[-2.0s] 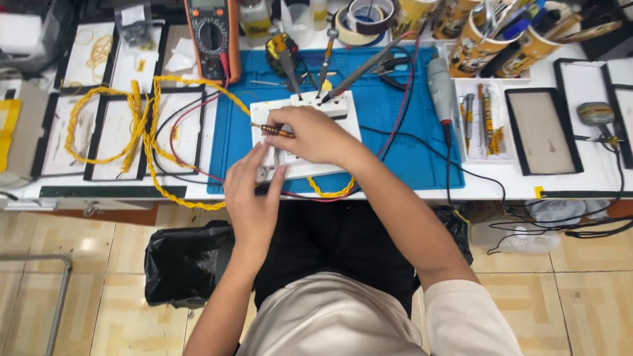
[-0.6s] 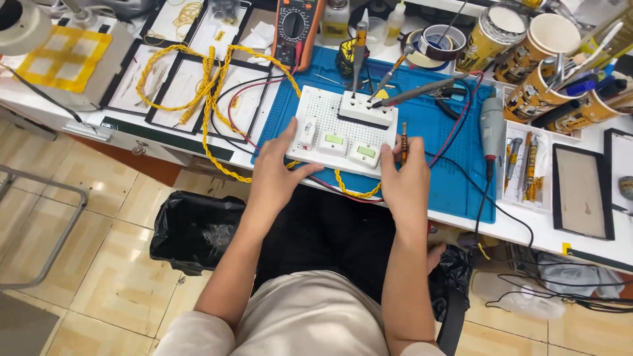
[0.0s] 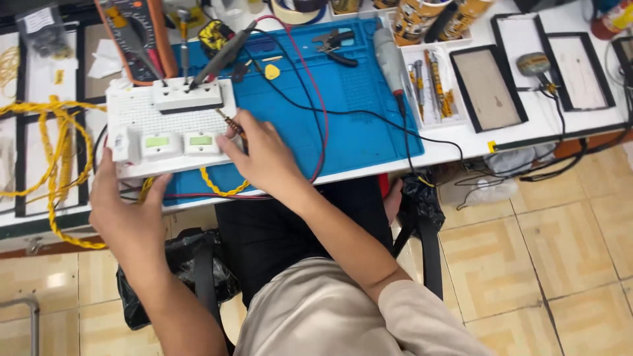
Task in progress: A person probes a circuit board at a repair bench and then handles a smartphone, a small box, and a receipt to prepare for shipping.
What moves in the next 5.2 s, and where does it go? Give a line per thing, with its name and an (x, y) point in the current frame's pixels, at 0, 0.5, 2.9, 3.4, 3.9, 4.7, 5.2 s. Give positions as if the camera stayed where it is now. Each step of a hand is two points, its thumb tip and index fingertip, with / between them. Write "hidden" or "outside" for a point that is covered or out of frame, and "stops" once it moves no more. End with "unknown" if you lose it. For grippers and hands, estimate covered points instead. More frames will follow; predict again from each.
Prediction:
white perforated test board with socket and switches: (173, 127) (203, 118) (180, 121) stops
small orange and black screwdriver: (231, 123) (452, 82) hidden hidden hidden hidden hidden
black smartphone: hidden hidden hidden hidden outside (260, 186) (315, 192)
white paper receipt: hidden hidden hidden hidden outside (262, 186) (315, 195)
yellow rubber band: hidden hidden hidden hidden outside (262, 188) (315, 196)
left hand: (164, 175)/(105, 149) (187, 167)/(131, 143) outside unknown
right hand: (219, 140)/(231, 135) (460, 99)/(456, 78) unknown

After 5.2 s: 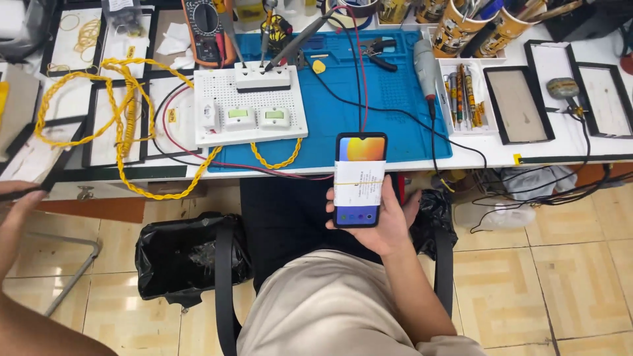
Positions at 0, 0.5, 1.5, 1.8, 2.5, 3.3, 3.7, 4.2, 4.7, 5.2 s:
black smartphone: (359, 180) (424, 175) (512, 198) (485, 193) (397, 207) (429, 215) (418, 210) (417, 211) (415, 209) (423, 209)
white paper receipt: (359, 183) (424, 177) (509, 203) (484, 199) (399, 210) (430, 219) (419, 213) (418, 213) (415, 211) (423, 212)
yellow rubber band: (359, 184) (424, 178) (509, 205) (483, 200) (399, 211) (430, 218) (419, 212) (418, 213) (415, 211) (423, 213)
shallow black box with stained white lining: (40, 158) (38, 266) (478, 156) (450, 155) (363, 183) (394, 185) (386, 181) (387, 181) (386, 178) (395, 180)
dark probe with black lead: (295, 44) (295, 44) (295, 44) (278, 38) (223, 64) (224, 67) (211, 52) (217, 47) (223, 49) (222, 44)
left hand: (40, 189)/(37, 186) (121, 279)/(114, 275) (388, 60)/(374, 48) (296, 29)/(312, 33) (169, 72)/(161, 86) (207, 82)/(199, 61) (184, 59)/(193, 47) (152, 45)/(194, 28) (189, 37)/outside (252, 58)/(276, 40)
right hand: (387, 176)/(338, 173) (456, 176)/(409, 151) (544, 214)/(501, 167) (516, 205)/(474, 164) (425, 207)/(378, 209) (459, 215)/(415, 197) (446, 209)/(404, 193) (444, 208)/(402, 195) (441, 207)/(401, 195) (451, 210)/(406, 202)

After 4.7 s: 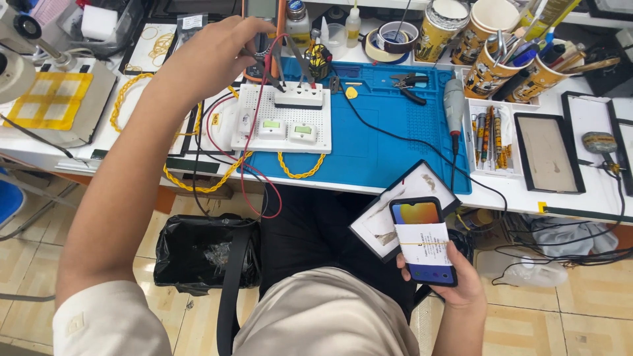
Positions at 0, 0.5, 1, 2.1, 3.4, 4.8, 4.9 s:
black smartphone: (423, 241) (432, 243) (421, 259) (413, 247) (435, 128) (408, 137) (410, 138)
white paper receipt: (423, 243) (431, 246) (421, 262) (414, 250) (434, 126) (407, 137) (410, 137)
yellow rubber band: (423, 243) (431, 247) (421, 263) (414, 251) (434, 127) (407, 137) (410, 137)
shallow black box with stained white lining: (401, 208) (410, 210) (395, 228) (386, 221) (374, 153) (360, 155) (361, 153)
thin black power cable: (394, 135) (394, 135) (423, 131) (398, 125) (376, 41) stops
left hand: (243, 59)/(272, 31) (291, 82)/(313, 70) (377, 116)/(390, 119) (340, 23)/(346, 23) (351, 150)/(353, 108) (343, 132)/(346, 130) (339, 129)/(344, 127)
right hand: (449, 243)/(412, 226) (459, 248)/(416, 233) (446, 264)/(407, 250) (437, 251)/(396, 251) (450, 118)/(419, 133) (420, 131)/(398, 143) (423, 132)/(400, 143)

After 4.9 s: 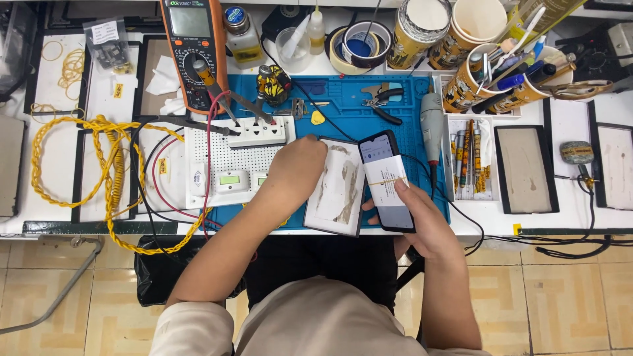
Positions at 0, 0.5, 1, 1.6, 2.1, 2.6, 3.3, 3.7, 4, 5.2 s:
black smartphone: (387, 182) (385, 176) (385, 175) (421, 136) (396, 53) (375, 87) (368, 83) (376, 78) (381, 78) (378, 84)
white paper receipt: (386, 181) (385, 176) (385, 176) (421, 140) (397, 61) (376, 92) (368, 88) (377, 83) (382, 82) (379, 87)
yellow rubber band: (386, 181) (384, 177) (385, 177) (421, 142) (397, 63) (376, 92) (368, 89) (377, 84) (382, 84) (379, 89)
left hand: (308, 164)/(314, 161) (312, 162)/(315, 158) (308, 157)/(309, 152) (312, 159)/(320, 154) (317, 160)/(318, 156) (315, 155)/(322, 146) (318, 155)/(322, 146) (320, 155)/(324, 147) (323, 156)/(324, 155) (318, 157)/(324, 149)
right hand: (400, 184)/(376, 181) (401, 175)/(376, 178) (399, 172)/(382, 177) (461, 129)/(387, 128) (440, 43)/(374, 43) (411, 73)/(354, 71) (400, 70)/(347, 74) (406, 66)/(353, 69) (414, 65)/(357, 67) (409, 68)/(352, 76)

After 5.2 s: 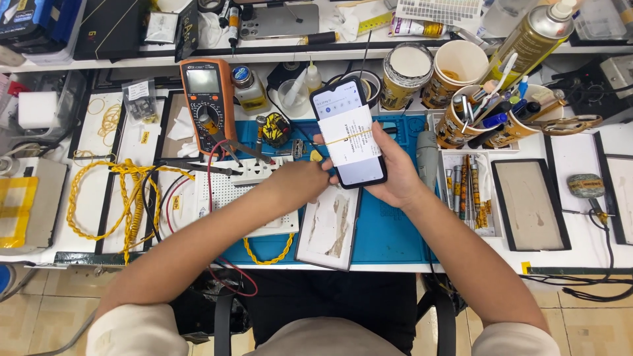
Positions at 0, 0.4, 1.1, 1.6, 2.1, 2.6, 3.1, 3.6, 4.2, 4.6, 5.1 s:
black smartphone: (348, 133) (361, 122) (363, 122) (360, 120) (364, 119) (362, 121) (367, 117) (349, 136) (351, 150) (345, 157) (358, 153)
white paper receipt: (349, 136) (357, 129) (358, 130) (357, 129) (359, 128) (357, 130) (360, 130) (351, 134) (341, 144) (334, 154) (343, 141)
yellow rubber band: (349, 137) (358, 130) (359, 131) (358, 130) (360, 130) (358, 132) (361, 130) (351, 136) (340, 151) (321, 148) (336, 162)
left hand: (311, 196)/(317, 188) (314, 198)/(316, 192) (309, 189)/(305, 191) (308, 191)/(309, 197) (304, 194)/(326, 186) (312, 193)/(315, 189) (267, 321)/(271, 315) (179, 333)/(167, 339) (344, 160)/(342, 155) (305, 137)/(304, 138) (272, 123)/(275, 121)
right hand: (373, 120)/(326, 126) (385, 117)/(337, 116) (388, 120)/(341, 109) (386, 120)/(342, 109) (389, 119)/(343, 108) (387, 121)/(342, 109) (390, 118)/(341, 109) (380, 121)/(331, 113) (340, 148)/(330, 122) (330, 176)/(322, 139) (354, 162)/(336, 141)

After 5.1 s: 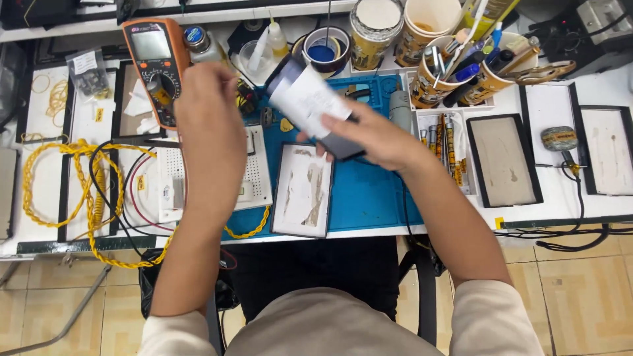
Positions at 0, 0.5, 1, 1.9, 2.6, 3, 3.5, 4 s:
black smartphone: (316, 107) (306, 82) (289, 84) (269, 155) (239, 148) stops
white paper receipt: (311, 102) (322, 90) (307, 96) (274, 89) (331, 105) (269, 152) (288, 107) (286, 109)
yellow rubber band: (303, 124) (319, 136) hidden hidden hidden hidden hidden hidden
left hand: (229, 85)/(231, 82) (284, 57)/(291, 53) (297, 104)/(284, 74) (267, 92)/(259, 50) (283, 111)/(308, 114) (292, 130)/(301, 111) (277, 97)/(255, 40) (267, 77)/(267, 68)
right hand: (322, 124)/(304, 104) (319, 115)/(320, 75) (312, 125)/(331, 51) (301, 165)/(305, 139) (416, 68)/(414, 69) (313, 119)/(297, 70) (309, 115)/(311, 108) (307, 120)/(307, 79)

